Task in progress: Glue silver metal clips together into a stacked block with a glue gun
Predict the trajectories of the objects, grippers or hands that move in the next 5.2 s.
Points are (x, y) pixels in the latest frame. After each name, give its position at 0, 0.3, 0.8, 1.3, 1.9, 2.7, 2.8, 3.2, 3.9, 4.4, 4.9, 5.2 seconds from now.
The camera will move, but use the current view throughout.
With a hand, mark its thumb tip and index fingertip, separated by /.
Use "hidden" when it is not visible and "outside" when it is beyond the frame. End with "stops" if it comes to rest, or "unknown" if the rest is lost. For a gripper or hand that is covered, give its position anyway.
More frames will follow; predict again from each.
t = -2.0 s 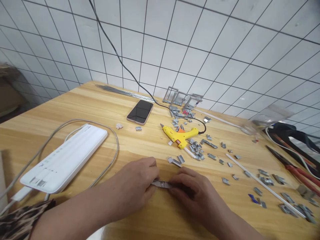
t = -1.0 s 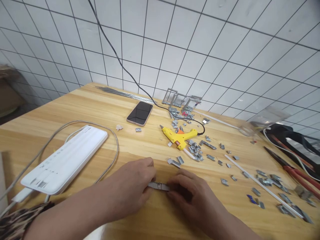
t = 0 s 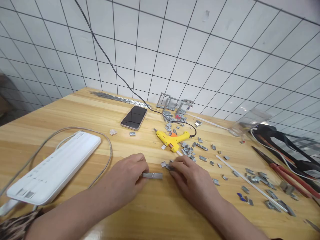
longer silver metal clip: (170, 168) (175, 179) (174, 177) (174, 175) (168, 184) (162, 200) (161, 199) (160, 208) (148, 186) (147, 183) stops
small silver metal clip: (172, 163) (175, 172) hidden hidden (166, 185) (162, 205) (161, 210) (171, 188) (167, 190) (164, 188) (160, 184) (159, 183)
left hand: (141, 175)/(144, 181) (141, 178)/(145, 180) (142, 174)/(145, 181) (142, 176)/(146, 180) (141, 173)/(147, 172) (153, 202)/(157, 204) (153, 203)/(156, 207) (156, 210)/(164, 207) (142, 183)/(144, 188) (137, 181)/(141, 185) (136, 181)/(138, 186) (139, 182)/(140, 188)
right hand: (175, 170)/(169, 168) (180, 180)/(173, 180) (163, 177)/(157, 178) (170, 176)/(164, 170) (173, 186)/(169, 187) (167, 200)/(163, 201) (166, 201)/(161, 201) (170, 184)/(166, 182) (171, 187)/(164, 182) (167, 188)/(163, 189) (165, 185)/(162, 188) (164, 185)/(162, 190)

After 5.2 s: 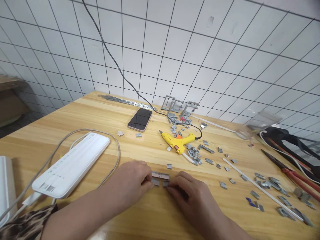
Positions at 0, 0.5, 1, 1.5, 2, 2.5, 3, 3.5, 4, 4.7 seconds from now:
longer silver metal clip: (155, 182) (157, 181) (155, 180) (156, 180) (156, 181) (154, 189) (158, 192) (152, 191) (152, 188) (153, 184)
small silver metal clip: (166, 183) (165, 182) (165, 182) (164, 181) (162, 183) (163, 191) stops
small silver metal clip: (209, 161) (209, 161) (209, 161) (209, 161) (209, 161) (209, 161) (209, 160) (203, 168) (202, 171) (163, 181)
left hand: (146, 181)/(147, 187) (148, 180)/(149, 186) (143, 179)/(146, 186) (144, 179)/(147, 186) (147, 180)/(149, 189) (151, 192)/(153, 192) (155, 190)/(161, 195) (141, 190)/(148, 196) (142, 186)/(146, 192) (146, 180)/(146, 187)
right hand: (170, 185)/(169, 190) (169, 185)/(167, 190) (175, 185)/(171, 189) (168, 184)/(166, 189) (168, 186)/(165, 192) (177, 188)/(173, 191) (214, 159)/(211, 157) (209, 167)/(204, 166) (210, 174)/(200, 169) (171, 186)/(162, 185)

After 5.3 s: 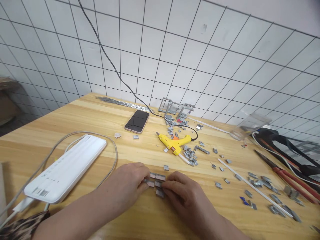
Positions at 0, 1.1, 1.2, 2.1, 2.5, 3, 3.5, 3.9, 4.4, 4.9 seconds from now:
small silver metal clip: (159, 193) (159, 193) (159, 193) (159, 193) (159, 193) (159, 193) (159, 193) (160, 194) (187, 193) (192, 188)
left hand: (143, 181)/(145, 186) (140, 181)/(142, 188) (140, 181)/(142, 188) (141, 179)/(144, 185) (138, 180)/(142, 185) (147, 182)/(150, 190) (144, 184)/(147, 192) (140, 186)/(144, 189) stops
right hand: (166, 188)/(159, 192) (172, 189)/(167, 198) (172, 189)/(167, 198) (167, 185)/(163, 191) (172, 185)/(166, 188) (166, 184)/(160, 188) (166, 189)/(163, 194) (165, 195)/(167, 201) (189, 193)/(188, 196) (184, 148)/(173, 137)

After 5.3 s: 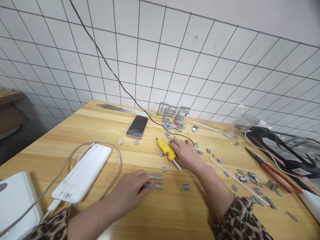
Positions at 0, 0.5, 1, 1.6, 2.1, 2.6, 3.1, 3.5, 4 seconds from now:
yellow hot glue gun: (170, 151) (203, 159) (189, 172) (183, 178) (181, 180) stops
right hand: (174, 151)/(168, 146) (195, 170)/(192, 174) (188, 179)/(181, 169) (184, 185)/(176, 179) (182, 185)/(174, 177) (182, 185)/(173, 178) (181, 186)/(172, 181) (181, 186)/(173, 177) (180, 186)/(173, 179)

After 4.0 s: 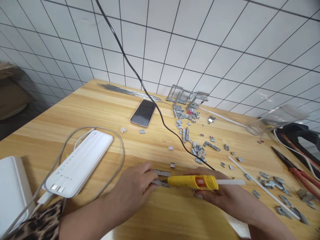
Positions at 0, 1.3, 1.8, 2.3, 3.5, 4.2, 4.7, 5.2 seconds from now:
yellow hot glue gun: (194, 182) (194, 184) (195, 184) (194, 183) (201, 166) (189, 151) (192, 153) (192, 153)
right hand: (194, 190)/(183, 178) (195, 192)/(184, 181) (196, 192)/(184, 182) (195, 190)/(186, 183) (196, 174)/(188, 163) (196, 155)/(186, 141) (172, 181)/(167, 184) (167, 182)/(165, 185)

